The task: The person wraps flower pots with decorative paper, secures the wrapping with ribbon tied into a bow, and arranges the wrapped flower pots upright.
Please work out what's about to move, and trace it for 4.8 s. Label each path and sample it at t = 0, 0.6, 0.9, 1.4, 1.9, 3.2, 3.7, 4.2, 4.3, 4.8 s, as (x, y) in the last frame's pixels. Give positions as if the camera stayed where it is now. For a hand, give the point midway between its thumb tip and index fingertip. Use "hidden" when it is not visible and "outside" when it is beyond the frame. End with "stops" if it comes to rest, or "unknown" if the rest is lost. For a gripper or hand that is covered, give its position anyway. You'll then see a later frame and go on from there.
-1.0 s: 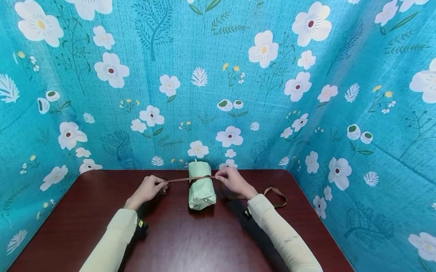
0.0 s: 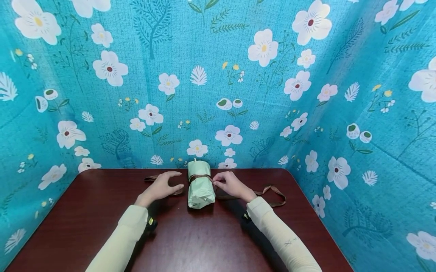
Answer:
left hand: (185, 181) (191, 182) (186, 184) (186, 185) (183, 184) (192, 164) (196, 158) (201, 161) stops

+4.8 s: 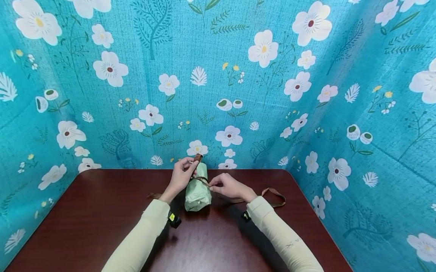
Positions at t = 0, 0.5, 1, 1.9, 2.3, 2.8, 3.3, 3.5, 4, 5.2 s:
left hand: (201, 163) (199, 165) (199, 164) (203, 174) (202, 171) (200, 165) (200, 166) (201, 168) (195, 164) (192, 161)
right hand: (212, 189) (212, 183) (201, 176) (197, 165) (199, 163) (201, 158) (203, 162) (202, 163) (201, 165) (192, 179)

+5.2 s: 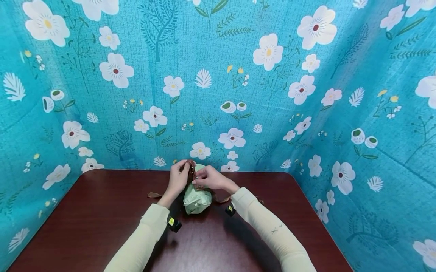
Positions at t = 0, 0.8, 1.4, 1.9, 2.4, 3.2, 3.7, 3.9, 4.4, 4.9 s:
brown ribbon: (193, 177) (194, 175) (196, 175) (197, 176) (200, 176) stops
left hand: (195, 163) (195, 165) (196, 165) (196, 166) (196, 165) (193, 169) (196, 172) (195, 171) (191, 169) (189, 170)
right hand: (195, 181) (202, 177) (201, 174) (206, 179) (208, 177) (213, 171) (216, 172) (217, 172) (217, 176) (223, 175)

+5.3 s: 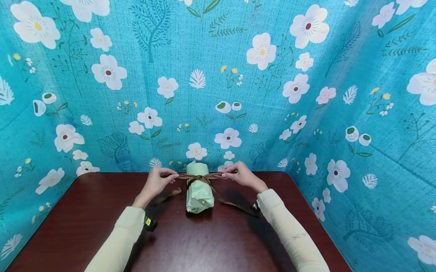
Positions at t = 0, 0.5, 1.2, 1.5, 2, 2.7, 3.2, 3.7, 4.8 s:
brown ribbon: (199, 178) (199, 181) (197, 182) (197, 183) (198, 181) (197, 180) (198, 182) (198, 184) (201, 200)
left hand: (181, 175) (176, 186) (172, 193) (170, 193) (179, 193) (194, 187) (193, 185) (193, 179) (197, 192)
right hand: (225, 175) (230, 184) (229, 187) (229, 187) (223, 187) (210, 189) (206, 190) (204, 184) (206, 190)

